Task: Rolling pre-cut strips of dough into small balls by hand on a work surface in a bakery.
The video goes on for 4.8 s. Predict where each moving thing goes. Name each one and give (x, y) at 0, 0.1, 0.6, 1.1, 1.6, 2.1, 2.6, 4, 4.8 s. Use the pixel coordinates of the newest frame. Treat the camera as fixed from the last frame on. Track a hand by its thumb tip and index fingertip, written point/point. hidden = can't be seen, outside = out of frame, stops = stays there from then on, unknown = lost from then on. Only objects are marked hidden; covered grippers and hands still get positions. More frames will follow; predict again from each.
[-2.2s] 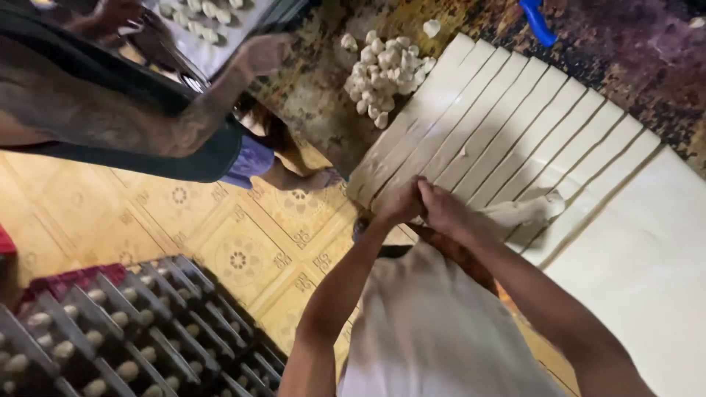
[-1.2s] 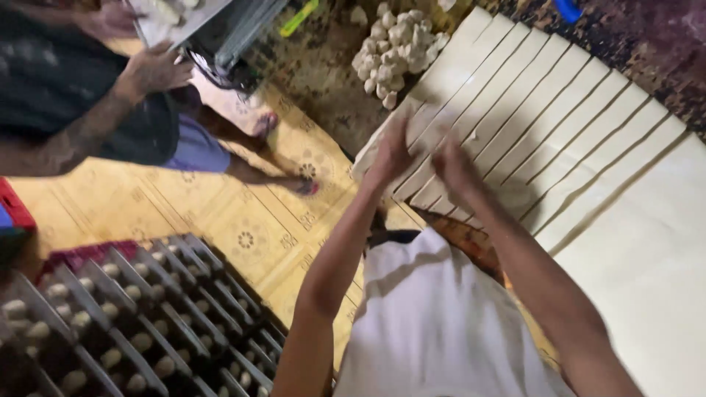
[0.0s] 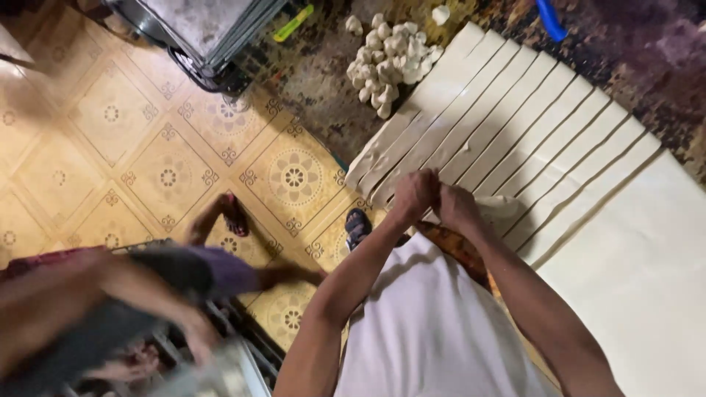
short dough strip: (492, 208) (493, 210) (477, 201) (470, 204) (421, 181) (420, 189) (423, 188) hidden hidden
left hand: (439, 174)/(432, 187) (429, 162)/(422, 178) (425, 176)/(418, 172) (420, 163)/(414, 177) (418, 166)/(411, 167) (417, 158)/(412, 173) (427, 192)/(420, 174) (428, 167)/(419, 184) (434, 167)/(429, 182)
right hand: (437, 205)/(439, 200) (431, 206)/(436, 200) (420, 192)/(423, 174) (423, 201)/(428, 197) (420, 194)/(424, 161) (416, 196)/(422, 192) (434, 193)/(427, 175) (425, 200)/(436, 198) (422, 209)/(432, 170)

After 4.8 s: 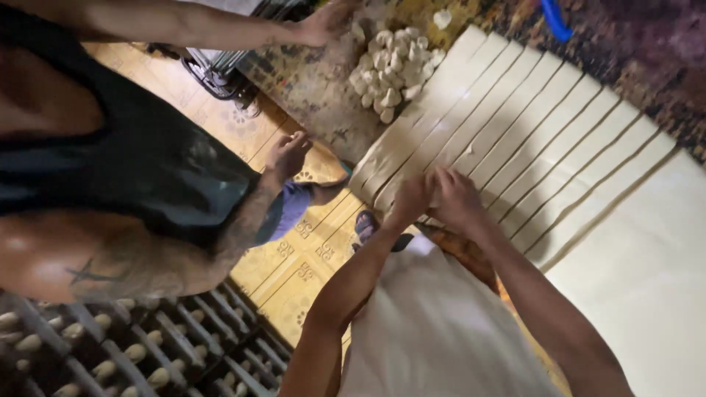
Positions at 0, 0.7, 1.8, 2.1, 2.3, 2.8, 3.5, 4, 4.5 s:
left hand: (435, 171)/(432, 185) (421, 157)/(414, 155) (424, 159)/(420, 172) (414, 138)/(401, 122) (426, 205)/(432, 194) (431, 179)/(423, 197) (431, 197)/(433, 195) (432, 185)/(424, 199) (418, 166)/(408, 152)
right hand: (423, 213)/(432, 174) (397, 218)/(399, 215) (425, 204)/(433, 202) (439, 186)/(451, 171) (438, 211)/(434, 180) (424, 206)/(439, 207) (425, 213)/(432, 190) (426, 211)/(436, 213) (425, 188)/(436, 171)

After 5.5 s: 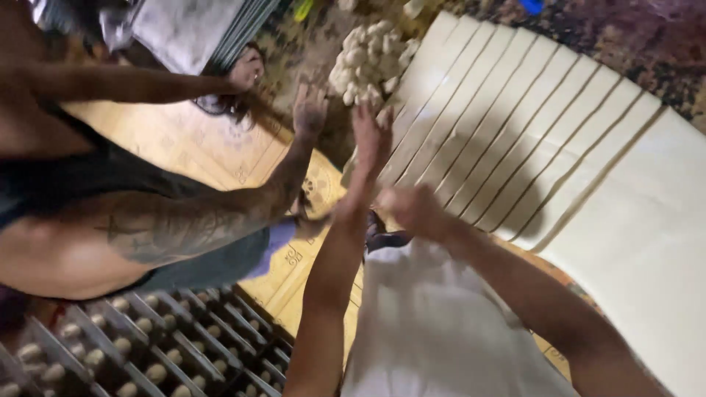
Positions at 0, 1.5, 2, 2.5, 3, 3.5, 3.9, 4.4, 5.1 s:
short dough strip: (382, 198) (462, 137) hidden hidden hidden hidden hidden hidden hidden
long dough strip: (404, 88) (408, 91) (342, 136) (358, 155) (522, 162) (546, 153) (558, 158) (556, 154) (561, 162)
left hand: (393, 107)/(371, 96) (406, 144)/(401, 127) (315, 189)/(302, 174) (318, 184)/(303, 175) (389, 199)/(393, 181) (425, 165)/(418, 183) (435, 169)/(430, 186) (433, 183)/(429, 185) (418, 133)/(402, 116)
right hand: (383, 203)/(394, 197) (457, 135)/(465, 131) (392, 108)/(376, 90) (392, 178)/(384, 161) (560, 168)/(557, 142) (429, 197)/(427, 180) (444, 209)/(449, 205) (444, 202)/(433, 173) (434, 179)/(443, 170)

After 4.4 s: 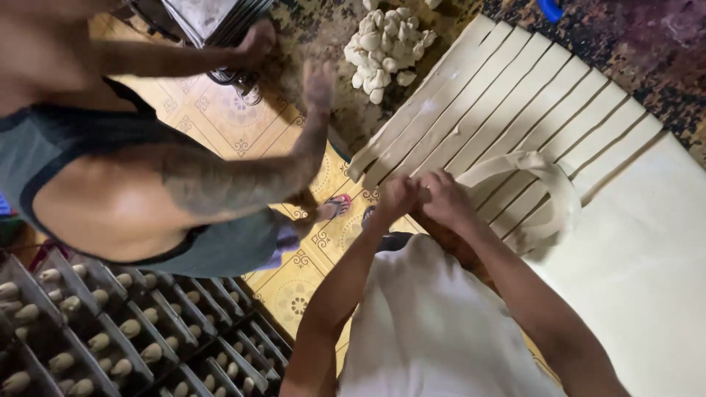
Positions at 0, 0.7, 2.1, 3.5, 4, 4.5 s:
long dough strip: (538, 163) (539, 169) (538, 167) (549, 180) (545, 183) (551, 180)
left hand: (420, 183)/(416, 186) (410, 131)/(395, 114) (425, 177)/(418, 191) (428, 177)/(424, 176) (417, 137)/(409, 149) (432, 169)/(427, 184)
right hand: (428, 202)/(420, 172) (419, 177)/(429, 170) (424, 206)/(433, 197) (425, 186)/(429, 175) (421, 202)/(430, 198) (442, 196)/(434, 184)

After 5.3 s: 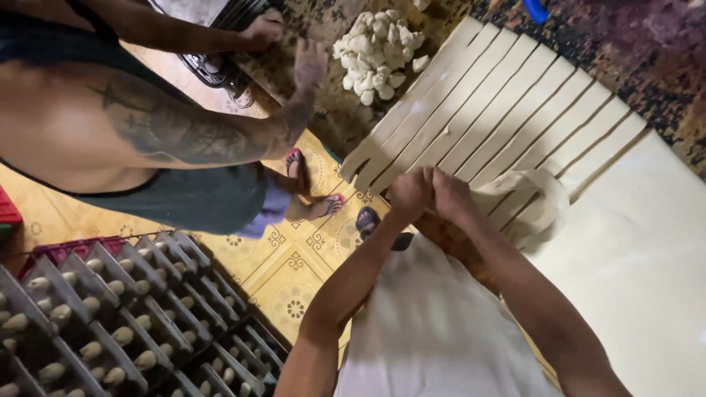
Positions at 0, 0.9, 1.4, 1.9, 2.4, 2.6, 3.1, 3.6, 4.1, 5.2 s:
long dough strip: (538, 179) (541, 183) (546, 188) (537, 193) (537, 193) (530, 193) (532, 196) (528, 203) (524, 202) (523, 213)
left hand: (429, 169)/(420, 184) (425, 163)/(418, 184) (436, 180)/(432, 177) (405, 128)/(392, 121) (426, 165)/(418, 185) (407, 135)/(400, 143) (431, 168)/(423, 181) (425, 160)/(416, 151) (411, 131)/(404, 145) (432, 173)/(425, 173)
right hand: (427, 194)/(429, 179) (416, 193)/(430, 190) (430, 189)/(434, 169) (405, 193)/(409, 190) (421, 195)/(431, 185) (401, 195)/(412, 188) (435, 195)/(431, 181) (428, 174)/(430, 162) (414, 198)/(420, 199) (426, 190)/(429, 170)

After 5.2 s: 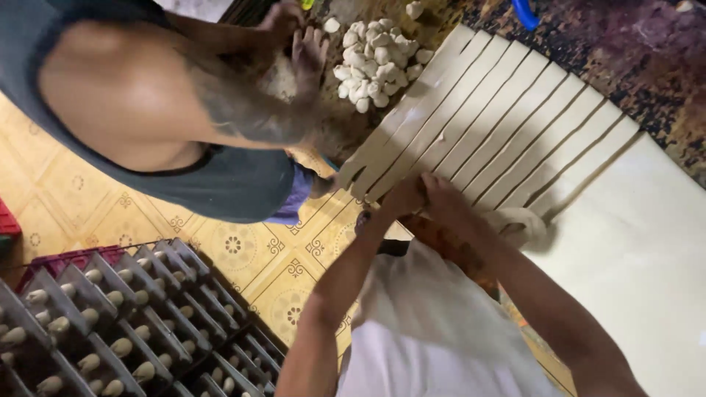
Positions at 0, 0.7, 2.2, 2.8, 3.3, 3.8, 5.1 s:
long dough strip: (518, 217) (511, 217) (492, 225) (497, 229) (487, 229) (429, 190) (423, 157)
left hand: (427, 178)/(421, 178) (416, 166)/(407, 156) (419, 173)/(415, 185) (411, 167)/(399, 144) (413, 166)/(404, 181) (420, 186)/(414, 183) (396, 157)/(380, 150)
right hand: (422, 196)/(424, 176) (417, 174)/(421, 164) (419, 200)/(424, 186) (417, 179)/(422, 170) (424, 201)/(423, 202) (419, 199)/(427, 173) (405, 180)/(414, 164)

